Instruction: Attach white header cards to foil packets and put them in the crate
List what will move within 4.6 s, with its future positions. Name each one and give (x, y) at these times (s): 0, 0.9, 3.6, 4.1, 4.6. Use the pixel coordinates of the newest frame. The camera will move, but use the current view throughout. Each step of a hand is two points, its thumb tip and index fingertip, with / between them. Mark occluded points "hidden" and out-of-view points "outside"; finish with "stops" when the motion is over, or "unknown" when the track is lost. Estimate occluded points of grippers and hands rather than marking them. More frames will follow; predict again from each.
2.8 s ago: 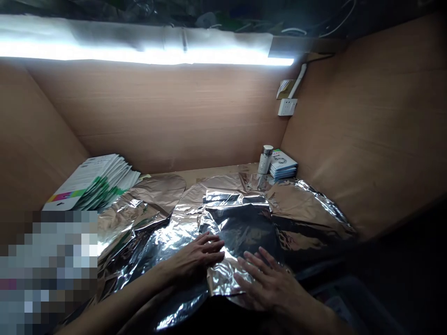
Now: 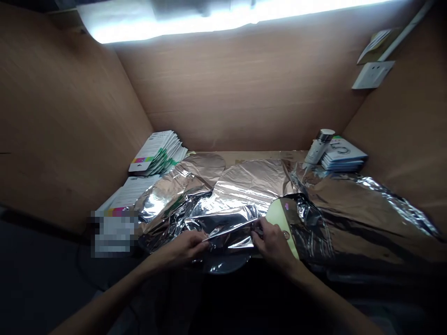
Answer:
silver foil balloon: (230, 233) (226, 232) (246, 212) (291, 238) (289, 227)
white header card sleeve with rainbow stripe: hidden hidden (241, 254) (231, 209) (229, 204)
left hand: (209, 244)/(205, 257) (207, 233)/(205, 234) (217, 233)/(246, 238) (219, 223)/(256, 215) (223, 218)/(242, 190)
right hand: (255, 230)/(253, 229) (250, 220)/(253, 220) (254, 209)/(253, 208) (283, 232)/(267, 226) (289, 221)/(275, 218)

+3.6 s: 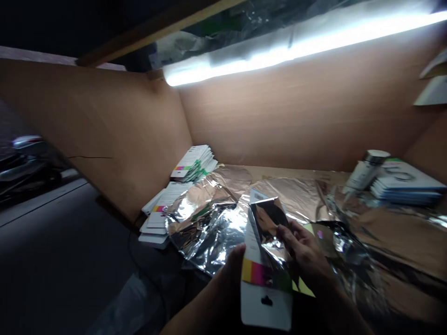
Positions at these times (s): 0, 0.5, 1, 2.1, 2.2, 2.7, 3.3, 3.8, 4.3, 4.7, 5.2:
silver foil balloon: (272, 228) (323, 266) (321, 255) hidden hidden hidden hidden hidden hidden hidden hidden
white header card sleeve with rainbow stripe: (264, 270) (257, 223) (256, 217) (252, 239) (251, 241) (247, 249) (245, 241) (247, 248) (249, 243) (249, 226) (249, 218)
yellow paper sheet: (313, 251) (313, 251) (313, 251) (313, 251) (313, 251) (313, 251) (313, 251) (313, 251) (313, 251) (303, 256) (307, 254)
left hand: (242, 243)/(270, 256) (245, 233)/(283, 234) (250, 228)/(269, 206) unknown
right hand: (281, 227)/(280, 226) (313, 257)/(294, 248) (321, 247)/(305, 241) (270, 302)/(262, 281) (274, 310)/(266, 277) (266, 286)/(261, 282) (260, 256)/(261, 255) (265, 267)/(264, 265) (256, 294)/(249, 268) (318, 257)/(307, 253) (321, 277)/(311, 268)

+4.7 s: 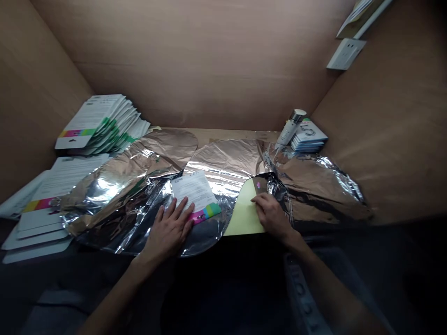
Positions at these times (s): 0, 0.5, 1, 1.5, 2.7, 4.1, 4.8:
white header card sleeve with rainbow stripe: (196, 196) (195, 188) (194, 188) (221, 186) (223, 184) hidden hidden
silver foil balloon: (223, 169) (223, 169) (223, 169) (223, 169) (223, 169) (223, 169) (242, 170)
left hand: (191, 221)/(195, 206) (191, 207)/(193, 194) (191, 206)/(193, 193) (224, 205)/(222, 193) (226, 204)/(225, 192) (261, 238)/(274, 235) (318, 217)/(307, 221)
right hand: (256, 207)/(248, 206) (257, 221)/(250, 217) (260, 212)/(250, 213) (258, 211)/(252, 212) (239, 181)/(241, 185) (327, 136)/(321, 139) (380, 240)/(367, 238)

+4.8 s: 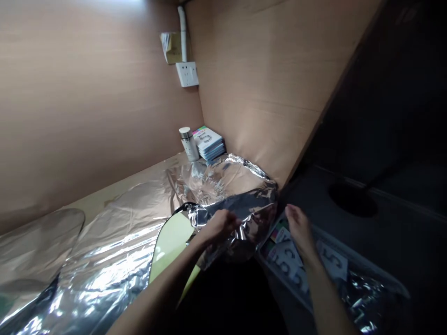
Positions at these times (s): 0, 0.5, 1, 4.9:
silver foil balloon: (147, 228) (192, 212) (182, 201) outside
left hand: (240, 223)/(235, 233) (205, 178)/(207, 184) (213, 178)/(203, 188) outside
right hand: (286, 208)/(283, 207) (271, 202)/(268, 198) (220, 209)/(217, 195) (100, 271)/(109, 259)

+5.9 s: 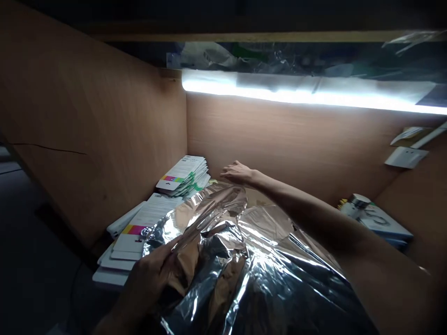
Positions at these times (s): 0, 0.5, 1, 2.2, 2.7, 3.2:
silver foil balloon: (244, 251) (261, 268) (260, 287) (266, 326) (282, 320) (324, 305)
left hand: (176, 254)/(185, 241) (176, 276)/(193, 256) (170, 310)/(182, 284) (216, 313)/(204, 321) unknown
right hand: (224, 180)/(221, 181) (234, 193)/(233, 188) outside/(313, 328) outside/(306, 320) outside outside

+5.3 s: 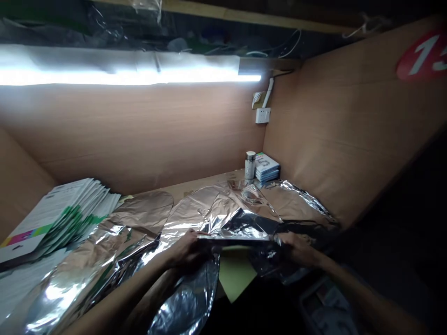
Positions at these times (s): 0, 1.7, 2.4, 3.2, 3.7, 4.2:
silver foil balloon: (241, 234) (226, 218) (199, 242) (190, 256) (189, 255) (186, 252)
left hand: (209, 247)/(209, 247) (206, 212)/(213, 196) (188, 319)/(186, 260) (162, 283)/(172, 300) (153, 282)/(162, 275) unknown

